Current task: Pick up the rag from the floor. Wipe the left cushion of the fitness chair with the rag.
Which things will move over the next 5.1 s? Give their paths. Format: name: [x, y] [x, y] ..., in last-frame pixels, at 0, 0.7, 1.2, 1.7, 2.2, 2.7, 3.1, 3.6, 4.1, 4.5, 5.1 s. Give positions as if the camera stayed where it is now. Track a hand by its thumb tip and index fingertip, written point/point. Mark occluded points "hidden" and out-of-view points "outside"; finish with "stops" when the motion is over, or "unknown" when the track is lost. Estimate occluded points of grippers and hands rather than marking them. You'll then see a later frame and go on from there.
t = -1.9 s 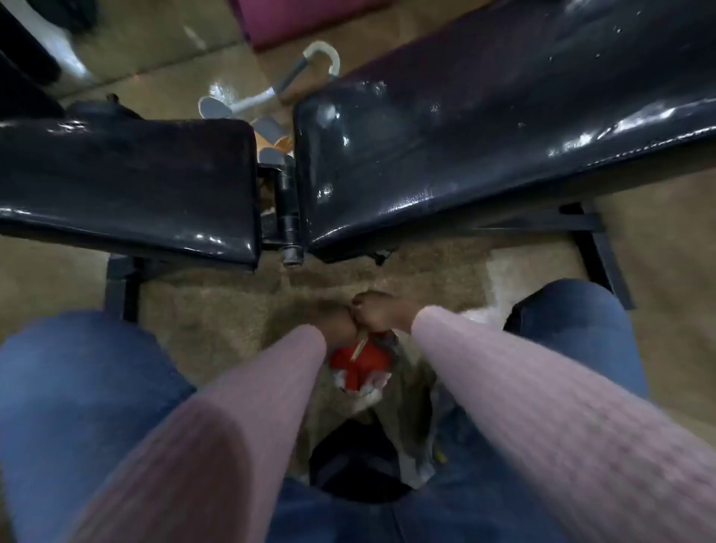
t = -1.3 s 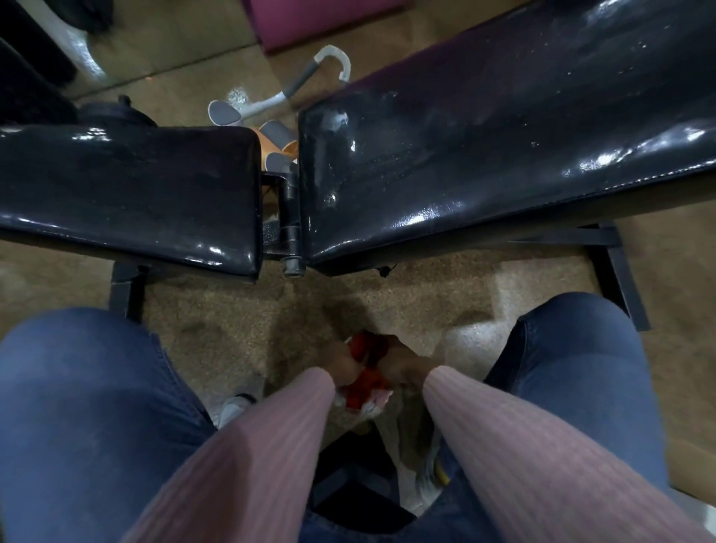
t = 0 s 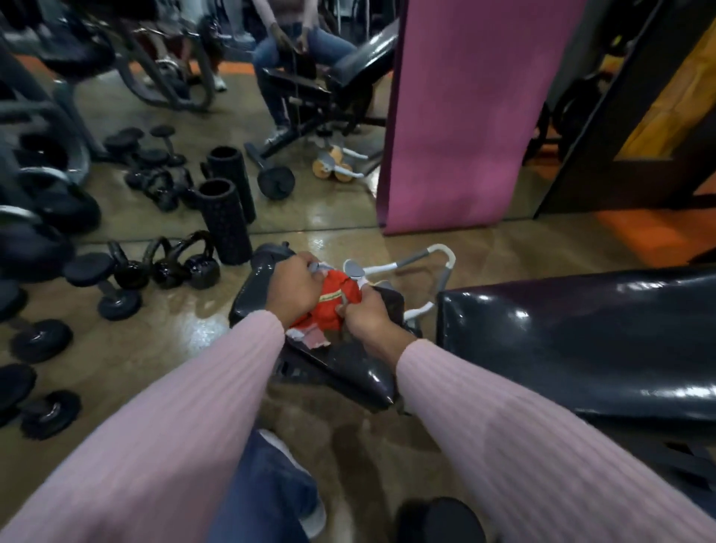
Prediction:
red and white rag: [328, 307] [287, 292] [271, 284] [277, 284] [278, 287] [285, 285] [284, 280] [287, 287] [301, 293] [309, 301] [309, 298]
left hand: [324, 272]/[319, 276] [267, 282]/[280, 269] [239, 275]/[245, 267] [251, 266]/[253, 266] [251, 272]/[252, 270] [291, 307]/[245, 280] [292, 307]/[258, 300] [299, 320]/[256, 302] [296, 310]/[250, 286] [301, 314]/[251, 284] [279, 301]/[264, 278]
right hand: [337, 309]/[340, 296] [281, 297]/[268, 281] [246, 322]/[236, 294] [260, 317]/[245, 291] [270, 306]/[256, 280] [288, 299]/[276, 275] [284, 292]/[273, 268] [286, 303]/[275, 279] [303, 303]/[291, 282] [309, 314]/[299, 293] [303, 306]/[298, 281]

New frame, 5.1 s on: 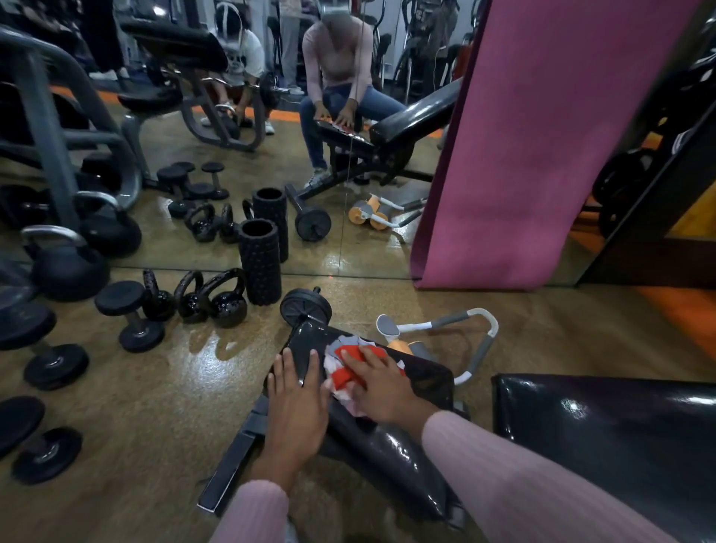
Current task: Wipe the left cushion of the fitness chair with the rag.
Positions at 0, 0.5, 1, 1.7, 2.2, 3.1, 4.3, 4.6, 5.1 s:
red and white rag: [356, 371] [356, 377] [359, 381] [363, 424] [371, 408] [379, 390] [374, 367] [389, 363] [393, 363]
left hand: [326, 376]/[311, 344] [333, 374]/[318, 344] [334, 375]/[327, 350] [336, 372]/[333, 349] [339, 375]/[335, 347] [350, 376]/[344, 344] [340, 385]/[337, 362] [344, 387]/[339, 363] [346, 378]/[342, 351]
right hand: [350, 381]/[344, 349] [339, 405]/[332, 366] [338, 403]/[335, 367] [360, 444]/[343, 407] [372, 421]/[359, 387] [379, 402]/[368, 370] [363, 382]/[363, 345] [375, 372]/[379, 339] [370, 363]/[377, 336]

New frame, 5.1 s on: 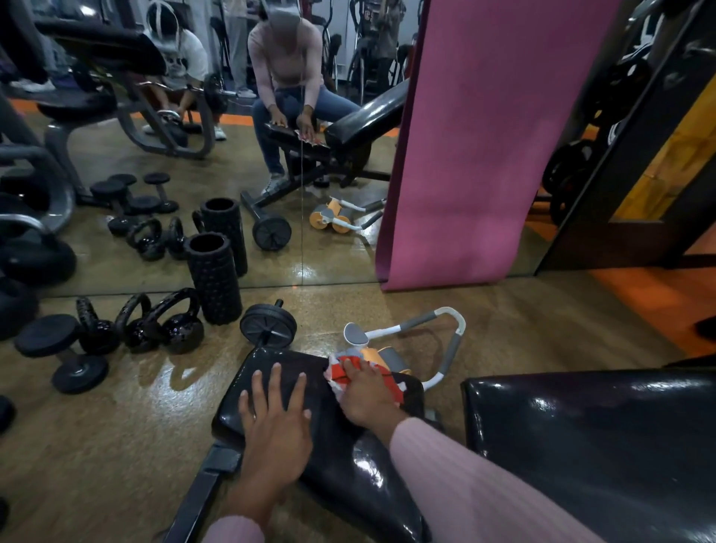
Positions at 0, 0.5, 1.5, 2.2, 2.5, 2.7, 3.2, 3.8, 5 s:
red and white rag: [358, 381] [351, 379] [376, 392] [394, 399] [375, 423] [387, 407] [372, 422] [368, 457] [395, 457]
left hand: [306, 408]/[301, 376] [308, 413]/[306, 380] [321, 394]/[317, 361] [318, 396]/[316, 364] [322, 392]/[318, 364] [319, 396]/[318, 365] [319, 397]/[318, 366] [337, 405]/[333, 377] [345, 432]/[348, 401]
right hand: [334, 385]/[340, 353] [337, 394]/[337, 357] [373, 411]/[362, 374] [389, 413]/[385, 374] [375, 445]/[362, 392] [378, 426]/[376, 377] [362, 455]/[355, 396] [366, 483]/[346, 436] [396, 471]/[385, 433]

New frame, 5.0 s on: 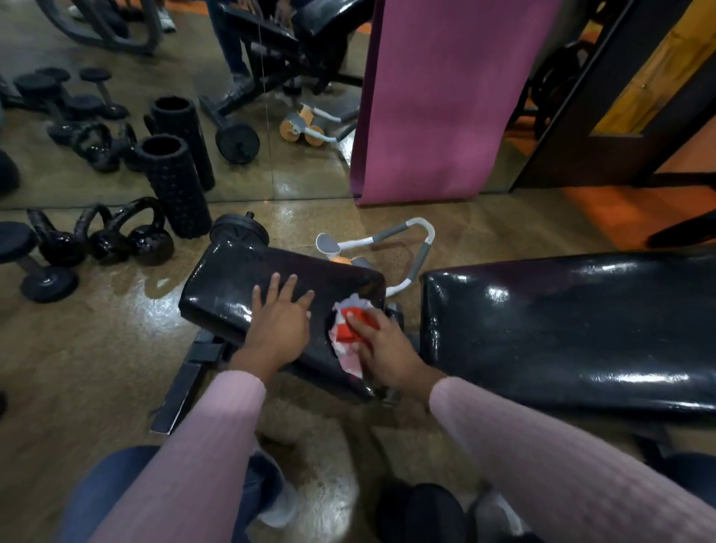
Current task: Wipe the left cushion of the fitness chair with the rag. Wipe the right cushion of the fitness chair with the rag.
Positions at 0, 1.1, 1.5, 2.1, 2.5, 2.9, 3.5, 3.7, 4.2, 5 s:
red and white rag: [354, 331] [342, 335] [349, 315] [351, 318] [353, 279] [354, 273] [351, 282] [371, 281] [431, 332] [449, 346]
left hand: [307, 310]/[311, 285] [314, 312]/[323, 287] [311, 307]/[321, 288] [320, 307]/[325, 287] [320, 305]/[324, 289] [324, 306]/[327, 287] [349, 330]/[345, 289] [349, 330]/[346, 290] [412, 325]/[419, 328] [418, 322]/[432, 328]
right hand: [354, 341]/[346, 313] [342, 347]/[333, 312] [349, 330]/[339, 294] [351, 343]/[338, 306] [360, 293]/[344, 278] [353, 286]/[346, 269] [359, 294]/[345, 274] [374, 282]/[368, 274] [438, 340]/[425, 329] [429, 351]/[420, 327]

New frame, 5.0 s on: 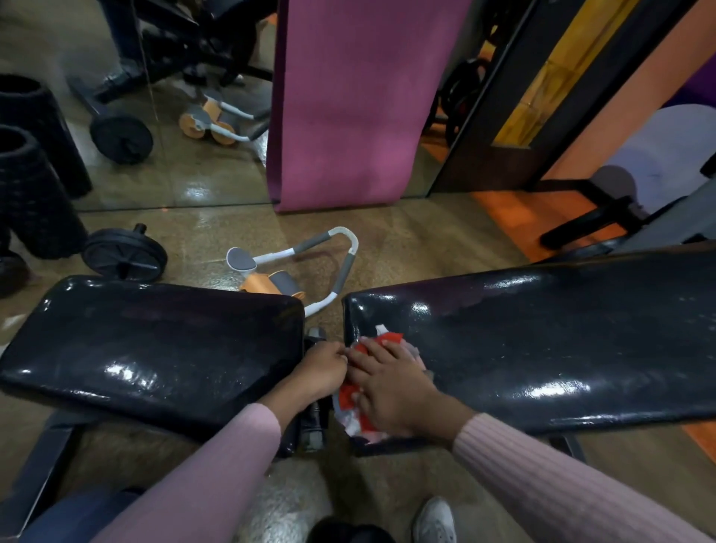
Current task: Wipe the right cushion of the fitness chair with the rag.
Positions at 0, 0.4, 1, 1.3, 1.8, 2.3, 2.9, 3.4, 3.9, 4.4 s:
red and white rag: [375, 384] [394, 375] [377, 364] [391, 345] [402, 309] [393, 309] [388, 333] [377, 330] [387, 342] [383, 345]
left hand: [341, 357]/[356, 361] [347, 361]/[354, 369] [337, 357]/[353, 354] [347, 354]/[364, 352] [411, 416]/[363, 362] [397, 439]/[364, 396] [299, 385]/[290, 361] [295, 386]/[288, 358] [294, 384]/[290, 357] [290, 368]/[290, 346]
right hand: [353, 394]/[344, 362] [388, 382]/[365, 355] [353, 376]/[340, 347] [380, 348]/[358, 328] [390, 304]/[380, 284] [378, 308]/[368, 287] [369, 350]/[356, 312] [357, 339]/[343, 315] [372, 349]/[352, 327] [366, 352]/[347, 330]

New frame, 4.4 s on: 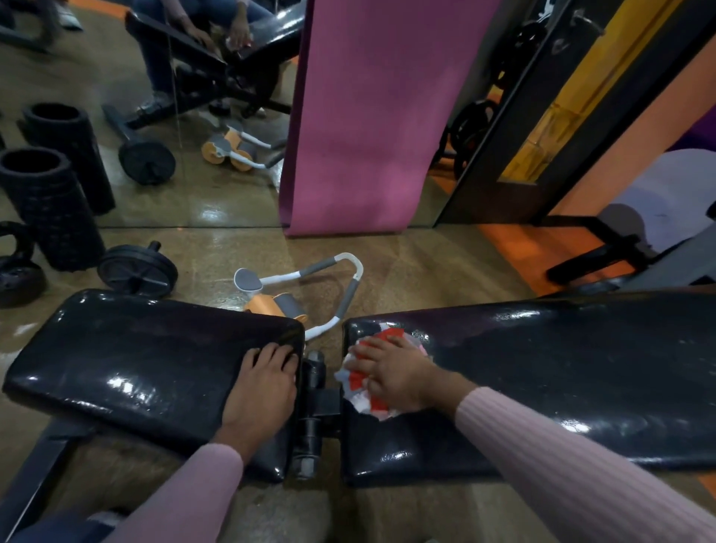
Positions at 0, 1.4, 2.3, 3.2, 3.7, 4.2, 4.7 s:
red and white rag: [379, 371] [384, 369] [426, 361] [432, 377] [441, 396] [469, 418] [495, 430]
left hand: [285, 389]/[287, 367] [290, 379]/[289, 357] [286, 383]/[288, 363] [299, 380]/[291, 360] [392, 403]/[367, 358] [404, 420]/[372, 366] [404, 419]/[370, 366]
right hand: [361, 377]/[344, 354] [371, 373]/[355, 349] [409, 364]/[398, 334] [413, 379]/[400, 349] [424, 406]/[406, 367] [454, 429]/[434, 389] [490, 441]/[466, 403]

